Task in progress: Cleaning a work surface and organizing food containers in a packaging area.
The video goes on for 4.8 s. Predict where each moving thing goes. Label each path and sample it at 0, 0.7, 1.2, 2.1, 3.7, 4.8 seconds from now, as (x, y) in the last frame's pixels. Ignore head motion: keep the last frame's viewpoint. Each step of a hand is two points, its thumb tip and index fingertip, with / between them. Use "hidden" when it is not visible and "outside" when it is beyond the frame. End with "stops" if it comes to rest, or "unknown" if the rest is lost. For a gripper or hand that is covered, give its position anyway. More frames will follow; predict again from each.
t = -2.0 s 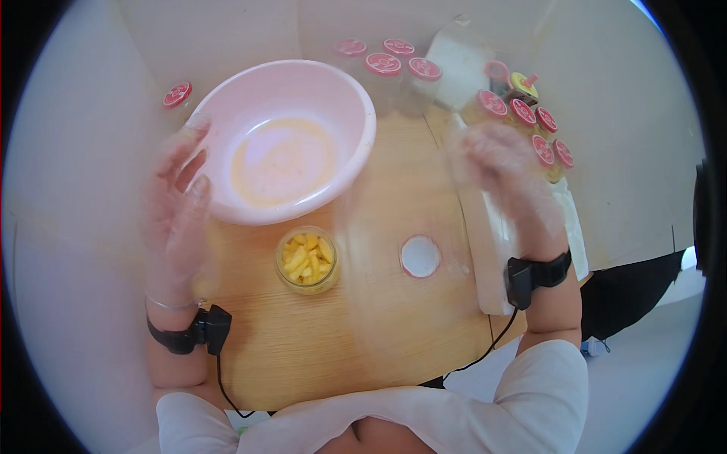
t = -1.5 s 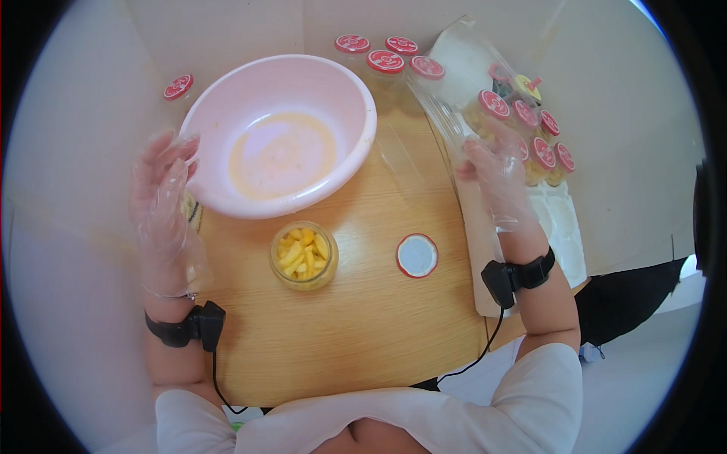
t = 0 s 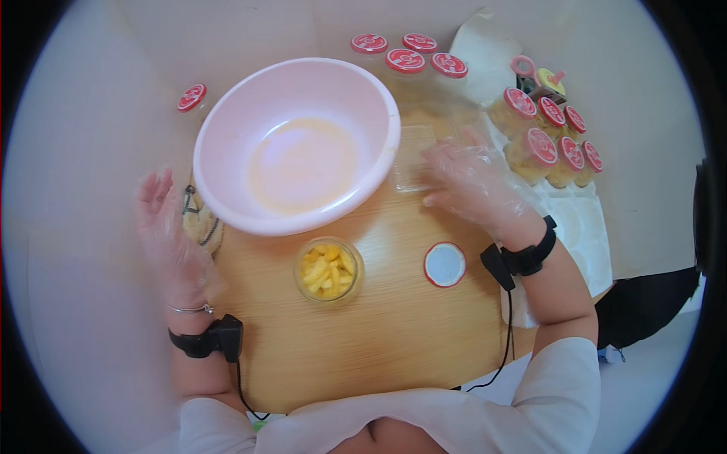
pink plastic basin: (296, 146) (302, 130) (341, 51) (458, 67) (472, 70) (458, 64)
clear plastic clamshell container: (437, 153) (437, 155) (428, 166) (428, 163) (424, 163) (419, 160)
left hand: (176, 194)/(167, 169) (216, 196)/(214, 183) (215, 97)/(217, 90) (320, 79)/(302, 31) (299, 89)/(291, 14) (293, 85)/(275, 37)
right hand: (434, 194)/(434, 163) (455, 201)/(456, 175) (455, 227)/(451, 208) (448, 229)/(440, 200) (452, 229)/(442, 198) (443, 221)/(432, 199)

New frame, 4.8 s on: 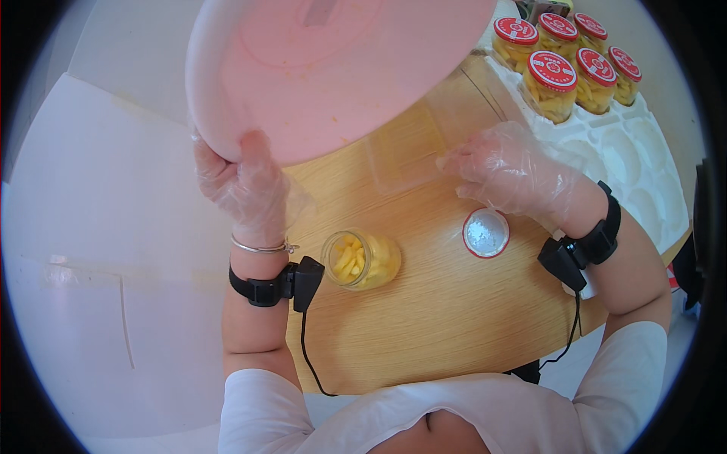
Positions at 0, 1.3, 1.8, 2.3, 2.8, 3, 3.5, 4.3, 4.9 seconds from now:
pink plastic basin: (329, 52) (309, 57) (313, 52) (327, 52) (337, 53) (339, 55) (345, 56) (345, 57) (303, 73)
left hand: (256, 127)/(226, 102) (236, 146)/(211, 133) (232, 150)/(208, 142) (234, 148)/(208, 135) (232, 155)/(196, 130) (232, 154)/(197, 130) (232, 162)/(189, 131) (233, 166)/(185, 138) (224, 169)/(205, 167)

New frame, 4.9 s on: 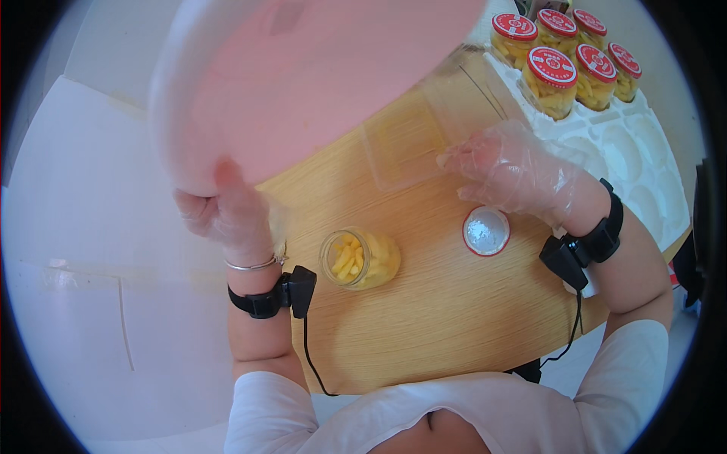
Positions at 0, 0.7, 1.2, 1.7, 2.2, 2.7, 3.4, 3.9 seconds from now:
pink plastic basin: (307, 68) (283, 130) (290, 147) (298, 141) (296, 140) (312, 138) (318, 147) (318, 147)
clear plastic clamshell container: (427, 127) (437, 127) (441, 121) (448, 119) (461, 131) (461, 102) (462, 113) (462, 113)
cream cloth with dark trim: hidden (244, 244) (244, 244) (244, 244) (244, 244) (244, 244) (258, 227) (261, 247)
left hand: (231, 159)/(212, 157) (252, 214)/(243, 212) (259, 205)/(262, 187) (268, 200)/(276, 188) (262, 194)/(260, 186) (266, 196)/(266, 190) (260, 227)/(260, 216) (270, 251)/(269, 235)
right hand: (475, 189)/(455, 164) (479, 185)/(461, 166) (515, 100)/(508, 73) (523, 109)/(514, 113) (534, 105)/(529, 115) (532, 87)/(526, 94) (521, 113)/(484, 94) (498, 122)/(463, 93)

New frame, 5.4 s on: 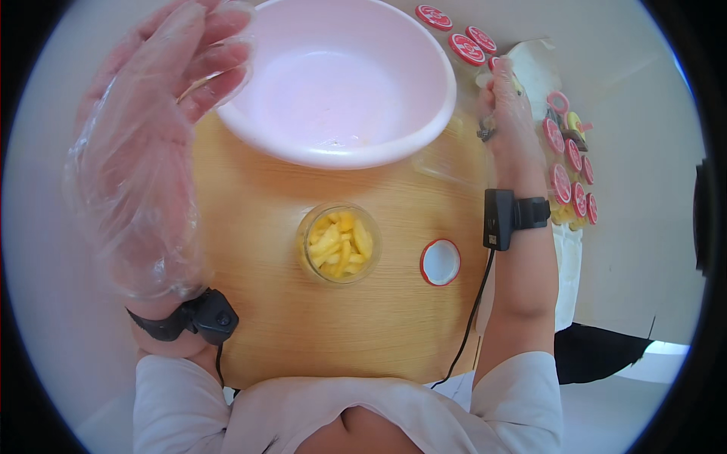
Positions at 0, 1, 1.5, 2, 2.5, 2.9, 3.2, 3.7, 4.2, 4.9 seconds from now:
cream cloth with dark trim: (491, 104) (473, 112) (482, 106) (480, 109) (497, 122) (485, 139) (483, 142) (484, 134) (493, 88) (504, 99)
left hand: (159, 24)/(198, 0) (210, 198)/(214, 184) (217, 199)/(220, 184) (215, 200)/(221, 186) (218, 202)/(222, 190) (217, 199)/(225, 188) stops
right hand: (500, 58)/(488, 77) (482, 72)/(482, 93) (496, 68)/(485, 87) (495, 79)/(485, 72) (504, 75)/(497, 70) (520, 70)/(509, 104) (509, 75)/(511, 105) (511, 76)/(506, 95) (494, 86)/(500, 67) (503, 80)/(499, 72)

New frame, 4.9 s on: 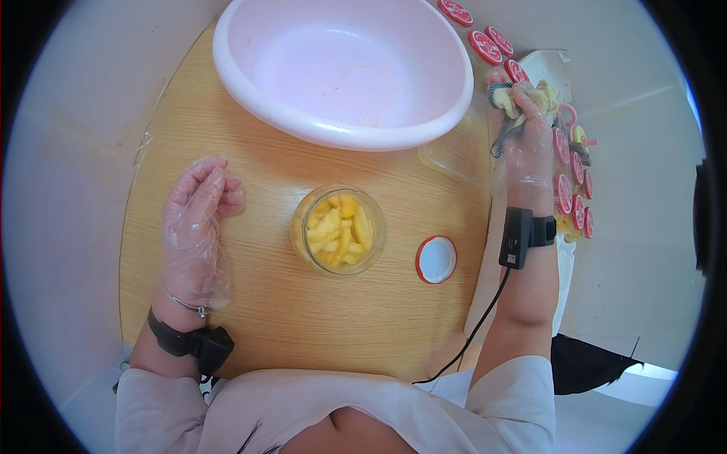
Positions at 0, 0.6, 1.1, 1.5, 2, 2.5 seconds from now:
cream cloth with dark trim: (520, 102) (544, 93) (536, 92) (534, 92) (527, 90) (523, 98)
right hand: (521, 83)/(516, 75) (532, 74)/(519, 91) (506, 85)/(511, 91) (502, 86)/(509, 89) (512, 90)/(510, 75) (509, 87)/(505, 74)

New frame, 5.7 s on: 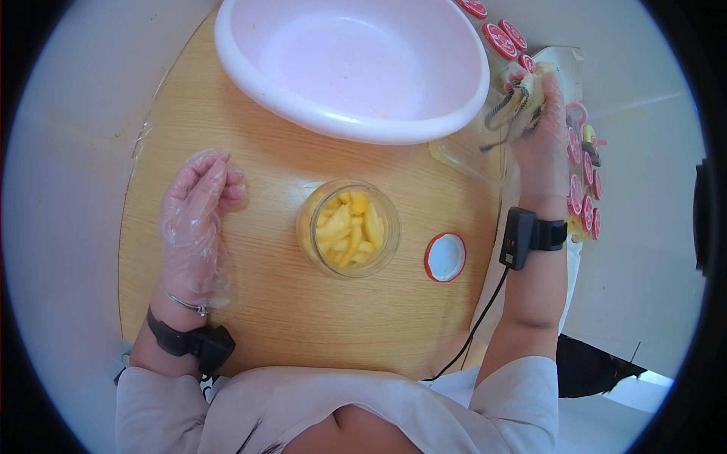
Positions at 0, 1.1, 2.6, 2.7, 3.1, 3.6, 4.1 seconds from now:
cream cloth with dark trim: (525, 104) (518, 125) (500, 147) (501, 147) (500, 145) (518, 95) (533, 102)
right hand: (551, 78)/(530, 65) (537, 82)/(524, 79) (520, 85)/(519, 103) (522, 84)/(522, 104) (523, 81)/(522, 102) (563, 83)/(540, 64) (571, 88)/(547, 69)

